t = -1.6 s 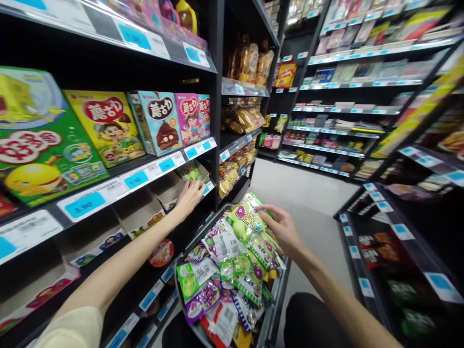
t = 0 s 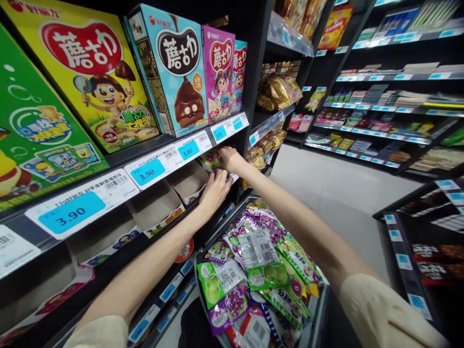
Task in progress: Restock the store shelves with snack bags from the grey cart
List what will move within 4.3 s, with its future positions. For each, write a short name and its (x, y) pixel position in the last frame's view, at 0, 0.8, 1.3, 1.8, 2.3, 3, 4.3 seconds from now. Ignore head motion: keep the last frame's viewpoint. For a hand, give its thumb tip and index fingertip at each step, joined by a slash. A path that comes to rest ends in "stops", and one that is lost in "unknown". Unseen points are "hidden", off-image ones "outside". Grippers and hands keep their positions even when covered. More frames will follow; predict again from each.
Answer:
green candy bag: (262, 260) (262, 260) (257, 255) (260, 211) (314, 224) (251, 183) (214, 158)
right hand: (218, 166)/(215, 159) (247, 243)/(239, 235) (271, 264)/(252, 249) (264, 210)/(261, 204) (298, 202)/(291, 207) (249, 163)/(251, 169) (221, 171)/(219, 168)

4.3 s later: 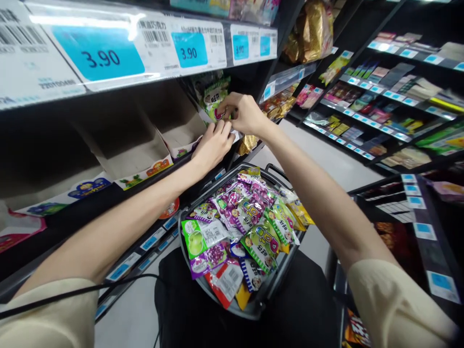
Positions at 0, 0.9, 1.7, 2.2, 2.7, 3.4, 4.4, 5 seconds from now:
purple candy bag: (238, 205) (238, 205) (252, 172) (237, 139) (232, 143) (188, 116) hidden hidden
right hand: (221, 124)/(219, 118) (254, 211)/(250, 192) (258, 175)/(268, 167) (241, 136)/(246, 140) (233, 142)/(236, 135) (179, 97)/(197, 78) (164, 129)/(158, 126) (170, 130)/(165, 130)

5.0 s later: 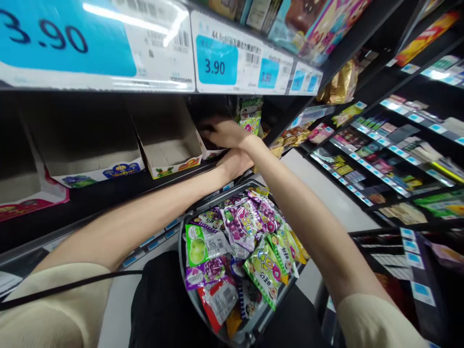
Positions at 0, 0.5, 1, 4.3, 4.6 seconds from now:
purple candy bag: (241, 222) (241, 222) (240, 219) hidden (212, 134)
right hand: (202, 132)/(195, 131) (241, 192)/(245, 189) (243, 218)/(246, 198) unknown

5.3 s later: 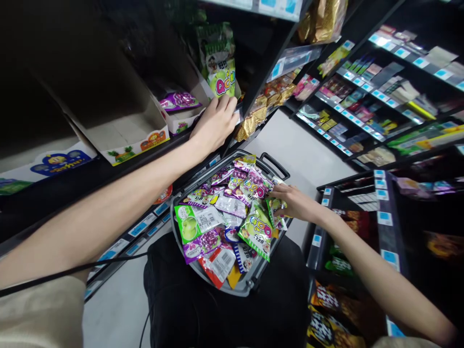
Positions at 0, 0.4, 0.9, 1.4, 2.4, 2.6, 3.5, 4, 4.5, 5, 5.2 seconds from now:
green candy bag: (276, 211) (276, 176) (272, 61) (242, 63) (219, 69) (220, 66) (228, 69) stops
green candy bag: (257, 230) (257, 230) (257, 230) (257, 230) (257, 230) (257, 230) (257, 230) (257, 230) (257, 239) (269, 204) (299, 106)
left hand: (237, 128)/(236, 119) (228, 124)/(232, 121) (226, 124)/(231, 116) (229, 123)/(231, 117) (229, 123)/(231, 118) (231, 127)/(235, 119) (247, 127)/(244, 122) (237, 128)/(242, 122) (229, 126)/(233, 121) stops
right hand: (272, 213)/(266, 202) (278, 174)/(281, 178) (283, 52)/(275, 38) (233, 56)/(238, 43) (231, 98)/(225, 99) (222, 94)/(222, 94) (219, 73)/(243, 49) (243, 112)/(240, 95) (272, 235)/(239, 221) (276, 208)/(260, 187) (266, 120)/(274, 104)

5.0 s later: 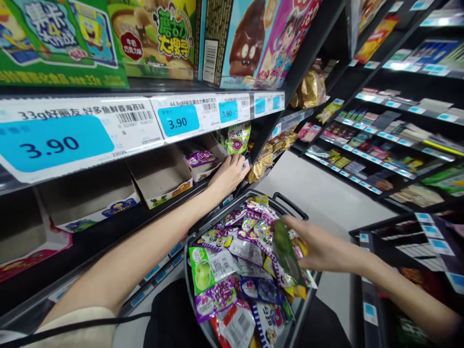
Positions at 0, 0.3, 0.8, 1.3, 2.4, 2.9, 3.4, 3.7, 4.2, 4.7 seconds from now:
green candy bag: (287, 251) (295, 164) (257, 136) (250, 137) hidden (243, 143) (244, 142) (239, 140) (249, 142) (249, 142)
left hand: (238, 172)/(242, 167) (239, 174)/(243, 167) (239, 174)/(241, 169) (239, 174)/(243, 170) (242, 173)/(245, 167) (243, 173)/(245, 168) (245, 173)/(251, 168) (242, 175)/(249, 163) (243, 178)/(253, 166) (241, 180)/(251, 167)
right hand: (294, 257)/(274, 232) (269, 176)/(275, 162) (239, 142)/(256, 129) (233, 147)/(251, 126) unknown

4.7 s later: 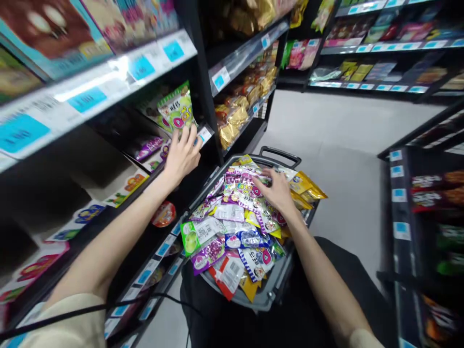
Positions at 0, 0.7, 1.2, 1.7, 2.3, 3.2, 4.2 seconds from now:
purple candy bag: (149, 148) (150, 147) (152, 146) (137, 138) (142, 138) (128, 129) hidden
left hand: (197, 153)/(203, 136) (169, 144)/(171, 142) (154, 152)/(151, 145) (127, 117)/(115, 109) (160, 143)/(148, 134) (153, 145)/(158, 145) (136, 126)/(137, 122)
right hand: (254, 178)/(259, 172) (273, 181)/(277, 180) (269, 184)/(270, 182) (266, 187)/(268, 183) (260, 185)/(258, 178) (268, 187)/(264, 182) (271, 188)/(273, 175)

